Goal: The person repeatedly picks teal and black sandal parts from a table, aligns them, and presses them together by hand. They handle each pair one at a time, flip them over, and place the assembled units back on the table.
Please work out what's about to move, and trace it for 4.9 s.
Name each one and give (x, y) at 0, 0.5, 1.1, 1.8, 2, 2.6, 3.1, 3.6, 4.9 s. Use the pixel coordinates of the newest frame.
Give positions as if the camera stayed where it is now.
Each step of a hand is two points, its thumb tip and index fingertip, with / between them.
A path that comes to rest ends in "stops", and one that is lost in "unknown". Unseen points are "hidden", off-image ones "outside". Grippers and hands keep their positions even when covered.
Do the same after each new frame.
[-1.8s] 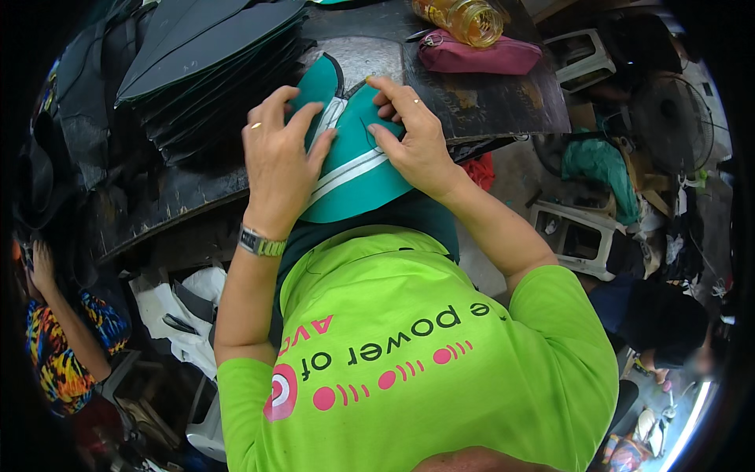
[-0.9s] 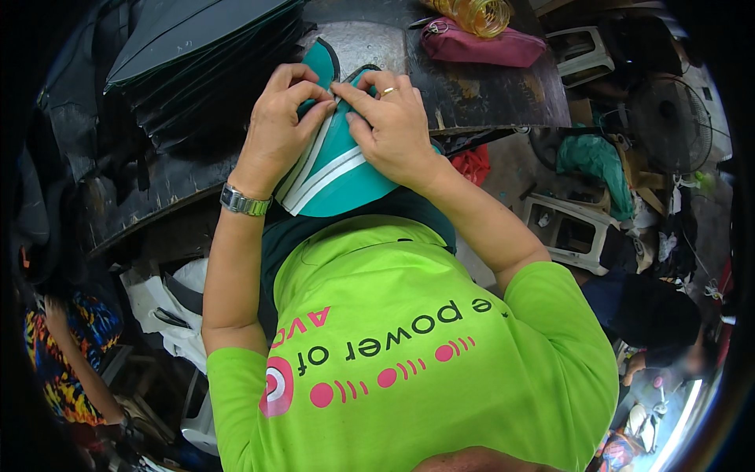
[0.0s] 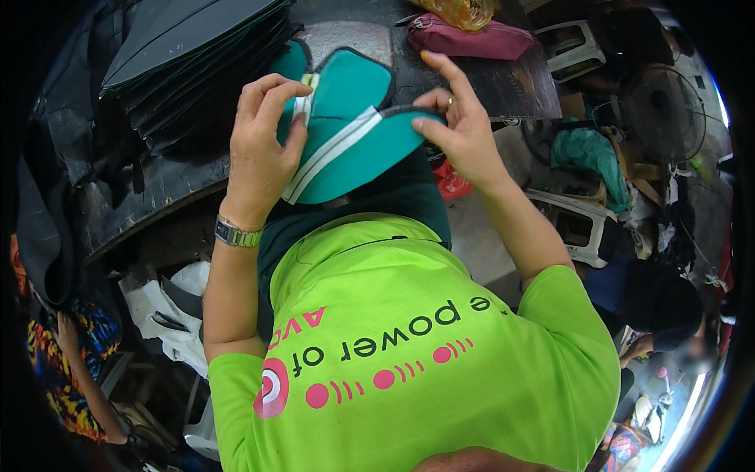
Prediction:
teal and black sandal upper: (342, 124) (343, 114) (340, 113) (330, 128) (359, 124) outside outside outside hidden
small yellow tub: hidden hidden hidden outside outside outside outside outside (517, 6)
left hand: (301, 114)/(304, 89) (348, 108)/(346, 89) (338, 129)/(337, 117) (284, 156)/(273, 137) (308, 183)/(300, 166) (246, 111)/(244, 86) (157, 174)/(148, 160) (172, 74)/(156, 32) unknown
right hand: (415, 127)/(421, 61) (397, 99)/(381, 66) (391, 116)/(360, 101) (412, 119)/(429, 63) (448, 124)/(460, 66) outside outside outside (495, 52)/(498, 21)

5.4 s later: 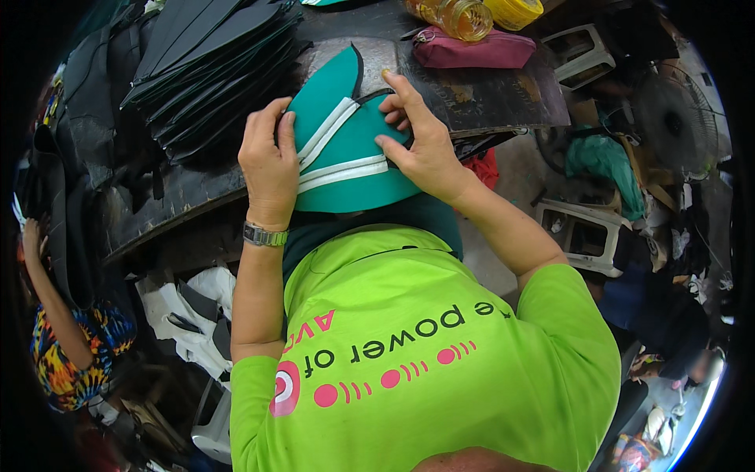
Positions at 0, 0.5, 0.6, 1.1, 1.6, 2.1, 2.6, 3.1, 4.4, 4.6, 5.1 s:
teal and black sandal upper: (344, 147) (348, 155) (349, 156) (345, 156) (337, 147) (341, 139) (356, 121) (358, 124) (354, 122) (353, 123) (346, 121)
left hand: (293, 113)/(287, 98) (347, 109)/(354, 95) (349, 108)/(354, 98) (333, 118)/(334, 109) (347, 220)/(356, 183) (354, 211)/(372, 177) (365, 146)/(375, 112) (394, 123)/(392, 103) (376, 115)/(370, 107) (374, 118)/(370, 111) (344, 176)/(338, 123)
right hand: (382, 137)/(391, 68) (375, 130)/(385, 63) (374, 128)/(384, 62) (361, 133)/(352, 94) (351, 140)/(341, 118) (366, 144)/(354, 124) (480, 53)/(470, 31) (431, 116)/(428, 74) (401, 134)/(404, 89) (397, 145)/(395, 112) (387, 154)/(364, 127)

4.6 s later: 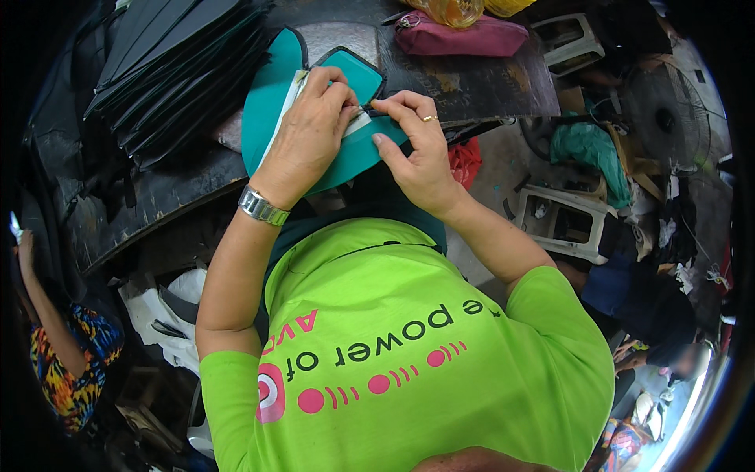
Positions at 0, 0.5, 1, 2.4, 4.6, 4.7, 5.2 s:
teal and black sandal upper: (330, 116) (322, 113) (319, 116) outside hidden hidden hidden
teal and black sandal upper: (168, 31) (168, 31) (168, 31) (168, 31) (334, 149) stops
left hand: (353, 110)/(348, 102) (321, 174)/(313, 118) (310, 193)/(310, 124) (117, 104)/(107, 83) (328, 111)/(329, 83) (333, 108)/(337, 88) (329, 113)/(324, 105)
right hand: (377, 139)/(375, 104) (366, 148)/(342, 121) (355, 164)/(345, 135) (483, 39)/(465, 17) (356, 126)/(378, 56) (356, 127)/(378, 56) (354, 128)/(348, 96)

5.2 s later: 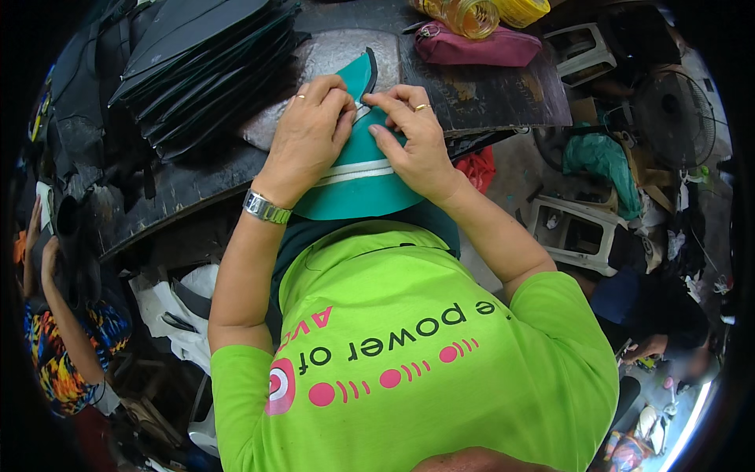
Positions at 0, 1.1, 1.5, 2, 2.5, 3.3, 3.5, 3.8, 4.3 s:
teal and black sandal upper: (356, 151) (340, 121) (329, 121) (326, 123) (328, 126) (351, 138) (337, 135) stops
left hand: (350, 116)/(346, 108) (301, 129)/(305, 115) (292, 134)/(295, 118) (292, 134)/(295, 117) (292, 132)/(296, 116) (292, 155)/(282, 129) (293, 146)/(297, 126) stops
right hand: (374, 131)/(369, 100) (483, 54)/(475, 30) (425, 109)/(412, 86) (385, 133)/(361, 117) (367, 139)/(358, 112) (412, 94)/(401, 33) (433, 85)/(418, 59) (495, 50)/(483, 26) (483, 57)/(471, 35)

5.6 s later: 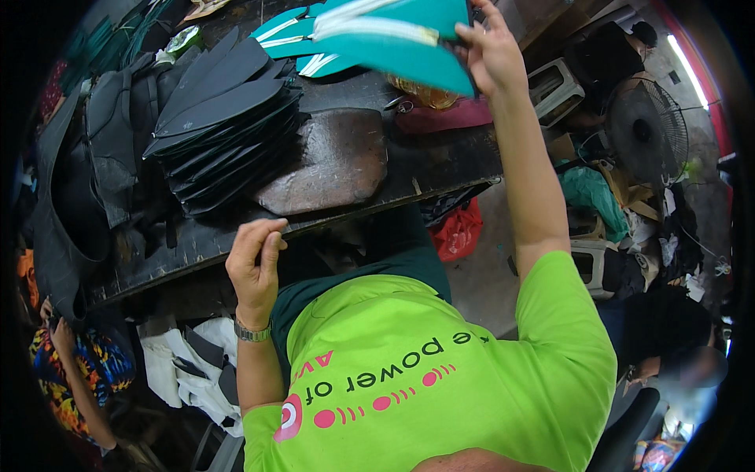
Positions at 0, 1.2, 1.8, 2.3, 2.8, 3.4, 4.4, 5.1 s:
teal sandal upper with black panel: (218, 85) (187, 127) (340, 206) (339, 215) (340, 216) (337, 215) (336, 194) (344, 192)
left hand: (280, 232)/(281, 221) (65, 148)/(53, 141) (310, 158)/(316, 149) (334, 173)/(345, 159) (331, 173)/(327, 167) (309, 211)/(309, 194) (339, 231)/(337, 199) (360, 189)/(359, 176)
right hand: (453, 31)/(463, 0) (447, 116)/(443, 92) (392, 172)/(381, 145) (360, 182)/(356, 141) (360, 181)/(346, 164) (353, 192)/(331, 181) (458, 118)/(448, 92) (393, 205)/(382, 178)

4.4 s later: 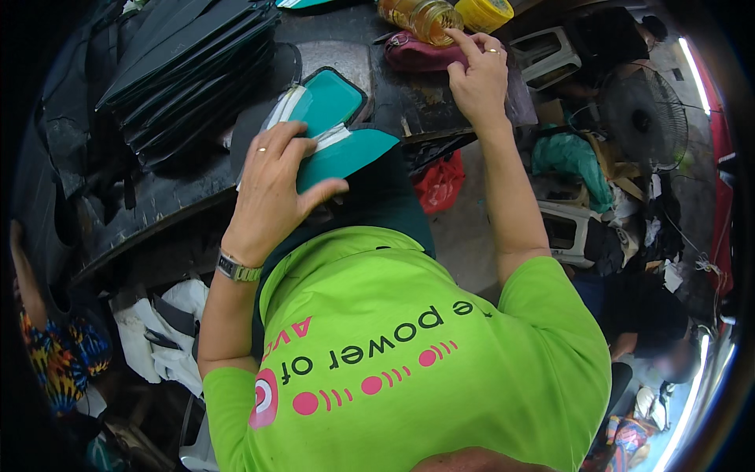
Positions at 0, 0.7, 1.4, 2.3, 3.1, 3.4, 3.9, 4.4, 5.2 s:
teal sandal upper with black panel: (313, 132) (322, 131) (314, 135) (312, 132) (355, 96) outside outside outside hidden
teal and black sandal upper: (183, 41) (183, 41) (183, 41) (183, 41) (183, 41) (183, 41) (183, 41) (119, 43) (312, 152)
left hand: (315, 175)/(313, 138) (340, 128)/(340, 113) (296, 149)/(291, 134) (297, 148)/(282, 135) (273, 170)/(260, 150) (184, 119)/(176, 100) (167, 66)/(163, 45) unknown
right hand: (455, 60)/(448, 32) (377, 146)/(367, 116) (360, 152)/(336, 133) (342, 182)/(336, 152) (424, 65)/(434, 2) outside (455, 50)/(447, 32) (441, 62)/(435, 35) (341, 123)/(329, 74)

